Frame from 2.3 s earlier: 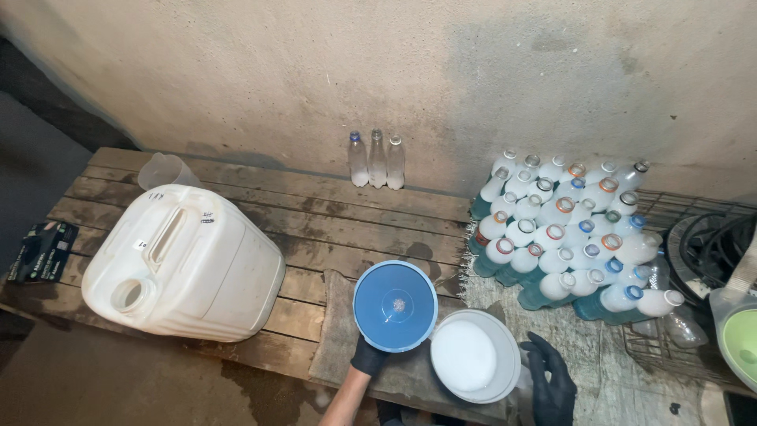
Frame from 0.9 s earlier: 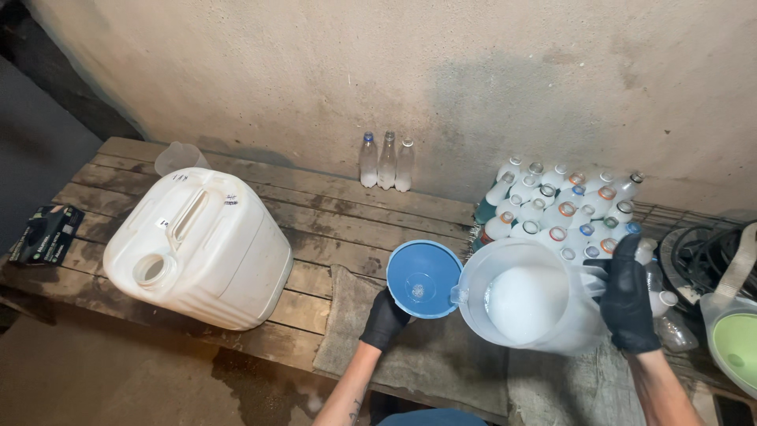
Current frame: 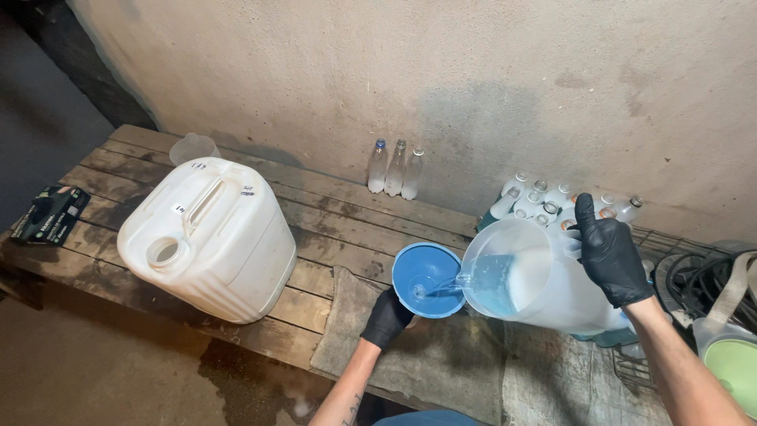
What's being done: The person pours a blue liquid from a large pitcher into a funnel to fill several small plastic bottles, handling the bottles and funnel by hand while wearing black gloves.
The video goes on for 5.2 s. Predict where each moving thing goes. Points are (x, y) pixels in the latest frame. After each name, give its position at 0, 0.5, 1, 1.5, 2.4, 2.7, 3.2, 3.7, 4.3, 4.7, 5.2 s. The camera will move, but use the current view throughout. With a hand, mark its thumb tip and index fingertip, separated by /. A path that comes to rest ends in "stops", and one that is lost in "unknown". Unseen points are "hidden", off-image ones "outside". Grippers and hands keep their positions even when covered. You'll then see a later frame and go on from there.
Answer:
right hand: (582, 197)/(566, 253) (582, 198)/(568, 252) (580, 194)/(605, 247) (577, 193)/(587, 258) (575, 193)/(590, 257) (575, 192)/(587, 258) (572, 191)/(595, 253) (570, 193)/(592, 252) (570, 190)/(597, 249) (570, 191)/(596, 249) (615, 240)/(592, 274)

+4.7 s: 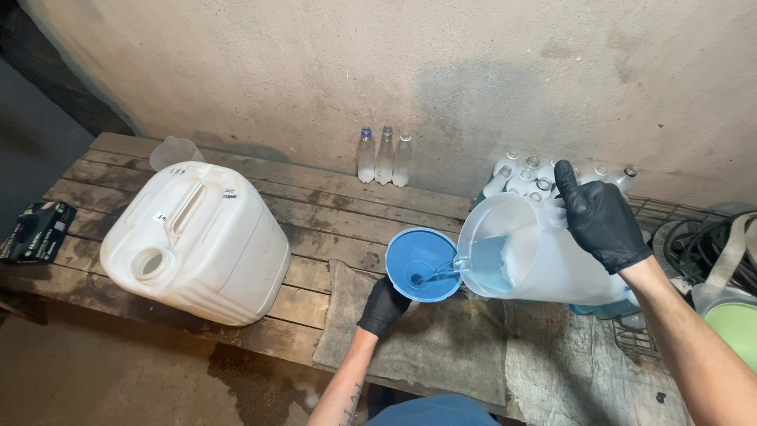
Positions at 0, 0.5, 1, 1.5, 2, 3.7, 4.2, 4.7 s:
blue funnel: (423, 265) (419, 269) (415, 274) (419, 288) (486, 324) hidden hidden (520, 360)
large translucent pitcher: (531, 252) (517, 268) (490, 333) (470, 343) stops
small plastic bottle with green neck ring: hidden hidden hidden hidden (435, 284) (518, 272) stops
small plastic bottle with white neck ring: (402, 161) (402, 161) (402, 161) (402, 161) (402, 161) (407, 160) (402, 176) (396, 262)
left hand: (411, 291)/(411, 287) (408, 293)/(409, 283) (409, 300)/(407, 285) (413, 306)/(409, 291) (433, 289)/(440, 271) (420, 157)/(410, 137) (401, 170)/(397, 164) (403, 243)/(394, 226)
right hand: (556, 167)/(586, 226) (606, 213)/(585, 249) (578, 330)/(551, 353) (552, 328)/(527, 332) (518, 329)/(515, 316) unknown

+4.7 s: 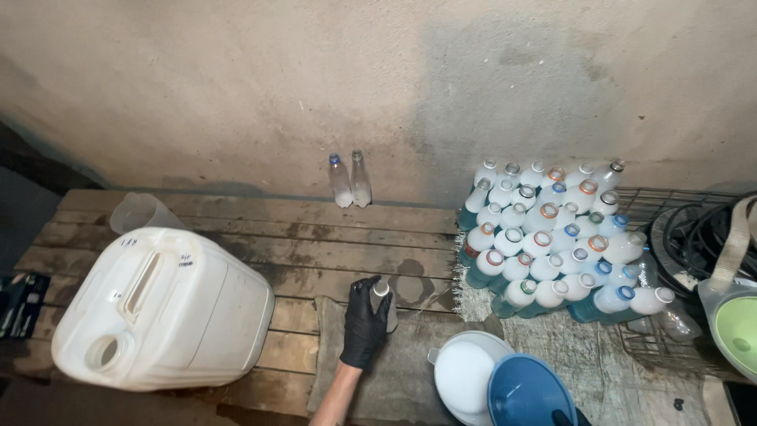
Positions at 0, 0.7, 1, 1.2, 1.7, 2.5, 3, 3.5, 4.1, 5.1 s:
blue funnel: (530, 393) (445, 342) (417, 337) (407, 324) (381, 311) (410, 316) (407, 311) stops
large translucent pitcher: (468, 374) (468, 374) (468, 374) (468, 374) (481, 370) (522, 345) (499, 312) stops
small plastic bottle with white neck ring: (384, 305) (406, 356) (402, 355) (400, 355) (395, 355) (396, 357) (396, 358) stops
left hand: (386, 292)/(375, 275) (414, 361)/(411, 344) (408, 354)/(401, 337) (401, 347)/(396, 332) (386, 335)/(379, 322) (397, 344)/(394, 342) (398, 339)/(393, 329) stops
right hand: outside/(567, 398) (474, 352)/(483, 375) (499, 365)/(486, 341) (559, 368)/(545, 352) (554, 371)/(520, 370) (626, 280)/(582, 307) (553, 232)/(533, 266) (523, 226)/(545, 292) (523, 225)/(545, 292) (518, 225)/(539, 289)

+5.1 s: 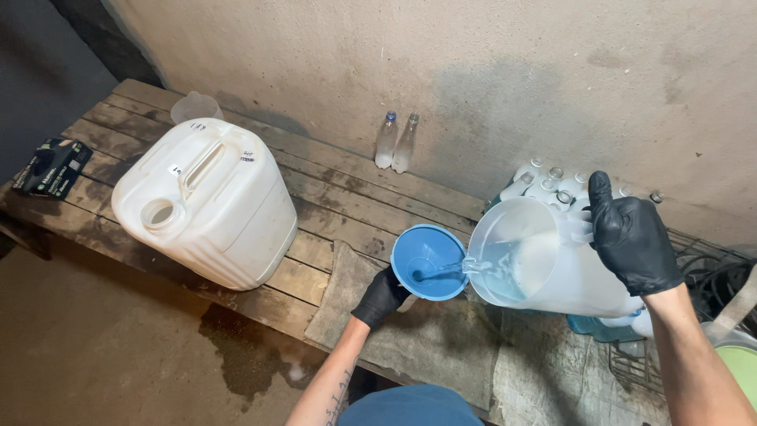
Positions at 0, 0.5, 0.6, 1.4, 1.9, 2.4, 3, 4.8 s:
blue funnel: (429, 263) (428, 263) (428, 264) (427, 265) (426, 268) (422, 267) (416, 271) hidden
large translucent pitcher: (543, 260) (544, 259) (543, 259) (541, 257) (539, 253) (527, 274) (509, 331) (537, 284)
small plastic bottle with white neck ring: (407, 304) (406, 304) (406, 304) (405, 305) hidden hidden hidden (502, 275)
left hand: (418, 286)/(415, 269) (417, 287)/(414, 271) (416, 287)/(414, 272) (415, 286)/(414, 275) (411, 288)/(411, 286) (415, 302)/(411, 277) (414, 295)/(406, 264) (474, 203)/(472, 197)
right hand: (594, 177)/(589, 245) (580, 177)/(597, 246) (577, 177)/(600, 244) (565, 178)/(597, 237) (564, 177)/(595, 236) (620, 244)/(584, 270) (568, 367)/(547, 371) unknown

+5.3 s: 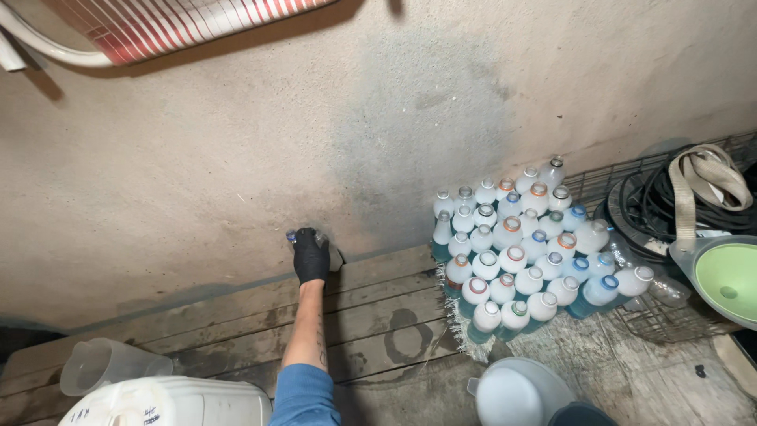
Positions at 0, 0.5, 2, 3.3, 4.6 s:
large translucent pitcher: (520, 394) (520, 394) outside outside outside
small plastic bottle with gray neck ring: (330, 252) (380, 326) outside stops
left hand: (331, 245)/(311, 231) (366, 314)/(345, 305) (408, 420)/(407, 424) (410, 420)/(411, 422) (414, 420)/outside

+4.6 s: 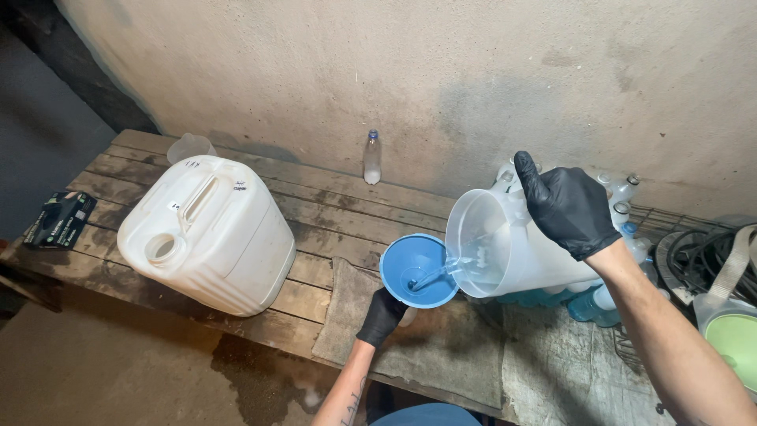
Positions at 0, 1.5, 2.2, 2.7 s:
blue funnel: (419, 271) (417, 271) (410, 277) (406, 285)
large translucent pitcher: (515, 245) (518, 241) (522, 281) (485, 351)
left hand: (414, 296)/(406, 299) (408, 297)/(410, 290) (408, 295)/(404, 299) (414, 302)/(408, 280)
right hand: (523, 151)/(538, 221) (527, 157)/(560, 217) (619, 256)/(587, 262) (570, 363)/(532, 366)

